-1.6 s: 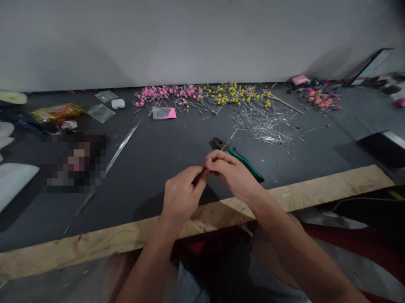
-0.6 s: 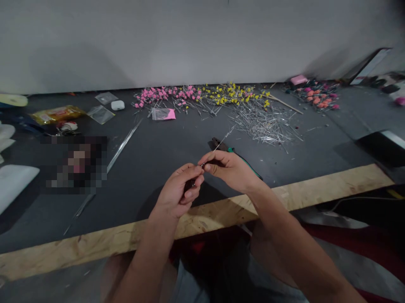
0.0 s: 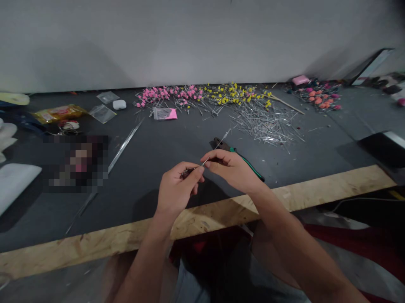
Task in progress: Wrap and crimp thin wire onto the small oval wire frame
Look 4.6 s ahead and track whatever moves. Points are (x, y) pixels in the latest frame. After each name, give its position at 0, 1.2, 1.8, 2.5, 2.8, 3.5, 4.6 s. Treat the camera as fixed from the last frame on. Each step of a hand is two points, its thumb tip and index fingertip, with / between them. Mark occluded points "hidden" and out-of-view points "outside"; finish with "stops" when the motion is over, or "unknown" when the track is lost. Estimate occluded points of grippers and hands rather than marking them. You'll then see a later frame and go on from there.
oval wire frame with long stem: (202, 166) (208, 172) (206, 171) (201, 167) (200, 166) (204, 167) (199, 168)
left hand: (202, 168)/(201, 173) (204, 176)/(209, 175) (203, 175)/(208, 173) (203, 170)/(204, 174) (202, 168)/(199, 175) (200, 172)/(202, 171) (202, 171)/(197, 173)
right hand: (206, 164)/(200, 163) (209, 171)/(209, 173) (207, 171)/(210, 172) (204, 164)/(203, 162) (203, 167)/(202, 165) (206, 163)/(207, 167) (234, 166)/(238, 157)

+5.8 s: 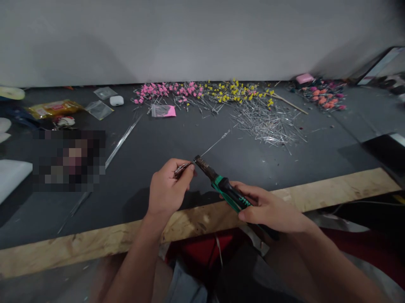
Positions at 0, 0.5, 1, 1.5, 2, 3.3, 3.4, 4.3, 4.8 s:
oval wire frame with long stem: (192, 163) (189, 161) (187, 161) (186, 162) (182, 159) (187, 138) (181, 137) (166, 137) (166, 145)
green-handled pliers: (225, 189) (222, 187) (221, 186) (218, 187) (217, 183) (212, 165) (207, 165) (194, 164) (200, 173)
left hand: (191, 168)/(191, 169) (189, 165)/(188, 167) (190, 165)/(188, 169) (189, 165)/(188, 170) (182, 161)/(178, 163) (174, 155)/(180, 156) (203, 167)/(200, 158) (206, 166)/(201, 160) (170, 150)/(164, 142)
right hand: (238, 216)/(223, 204) (233, 212)/(224, 206) (235, 213)/(219, 201) (230, 212)/(221, 202) (233, 208)/(217, 198) (217, 190)/(212, 183) (210, 188)/(204, 179) (197, 187)/(192, 168) (205, 194)/(199, 190)

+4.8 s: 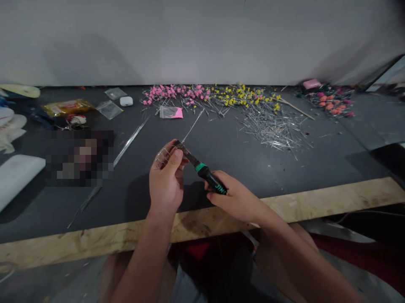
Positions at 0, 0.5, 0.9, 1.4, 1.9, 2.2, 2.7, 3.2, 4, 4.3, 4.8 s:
oval wire frame with long stem: (177, 146) (162, 146) (195, 159) (212, 164) (204, 161) (203, 162) (204, 167) (211, 156) (205, 150) (192, 142) (191, 141)
green-handled pliers: (206, 174) (212, 175) (223, 159) (221, 166) (221, 166) (221, 166) (221, 166) (221, 166) (221, 166) (225, 164) (225, 180)
left hand: (181, 151)/(174, 143) (164, 147)/(159, 146) (198, 164)/(192, 162) (199, 169)/(204, 152) (207, 164)/(204, 161) (205, 165)/(203, 163) (206, 171)/(204, 169) (211, 159)/(209, 156) (205, 152)/(204, 149) (191, 143)/(192, 144) (190, 141)/(189, 142)
right hand: (212, 195)/(207, 191) (222, 195)/(220, 192) (227, 172)/(225, 170) (218, 156)/(217, 160) (210, 160)/(208, 159) (209, 161)/(208, 162) (209, 159)/(209, 163) (221, 153)/(220, 155) (220, 158)/(219, 149) (226, 184)/(229, 170) (239, 201)/(227, 189)

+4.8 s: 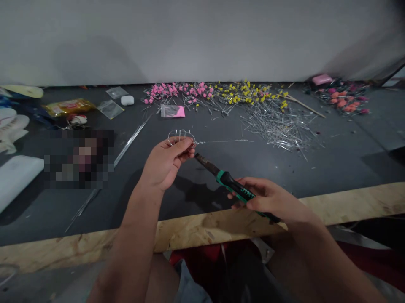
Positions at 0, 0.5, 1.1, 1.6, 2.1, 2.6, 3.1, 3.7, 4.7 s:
oval wire frame with long stem: (192, 141) (190, 138) (184, 138) (185, 137) (183, 135) (181, 123) (168, 140) (172, 135) (188, 144)
green-handled pliers: (229, 183) (221, 178) (216, 174) (218, 174) (217, 172) (213, 160) (202, 171) (209, 165) (225, 165)
left hand: (191, 141)/(191, 142) (188, 139)/(186, 140) (180, 138)/(180, 139) (186, 138)/(183, 141) (186, 137)/(184, 139) (207, 158)/(200, 146) (216, 174)/(202, 162) (208, 159)/(200, 146) (186, 142)/(187, 144)
right hand: (245, 207)/(232, 193) (232, 201)/(215, 181) (223, 200)/(207, 174) (224, 200)/(209, 176) (224, 195)/(215, 186) (218, 184)/(206, 168) (206, 192)/(197, 170) (212, 187)/(214, 159) (234, 178)/(224, 171)

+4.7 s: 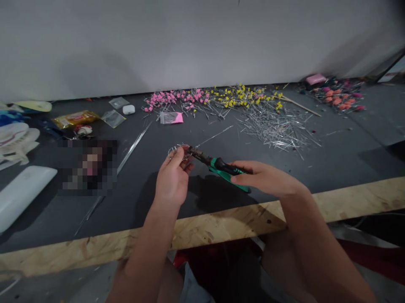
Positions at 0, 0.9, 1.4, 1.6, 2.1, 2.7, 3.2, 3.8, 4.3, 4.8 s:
oval wire frame with long stem: (185, 149) (210, 163) (213, 164) (210, 167) (208, 169) (210, 172) (208, 173) (206, 172) (208, 171) (208, 177)
green-handled pliers: (221, 167) (226, 162) (223, 165) stops
left hand: (183, 148)/(184, 149) (205, 171)/(214, 168) (203, 170)/(203, 150) (216, 173)/(215, 164) (209, 171)/(211, 167) (213, 176)/(212, 174) (211, 174)/(209, 173) (209, 173)/(207, 174) (210, 173)/(210, 168) (206, 172)/(207, 172)
right hand: (230, 179)/(220, 173) (226, 168)/(222, 160) (221, 162)/(219, 159) (216, 168)/(215, 163) (217, 171)/(214, 167) (218, 173)/(215, 173) (216, 176)/(213, 178) (213, 172)/(212, 175) (217, 168)/(214, 171) (216, 165)/(211, 167)

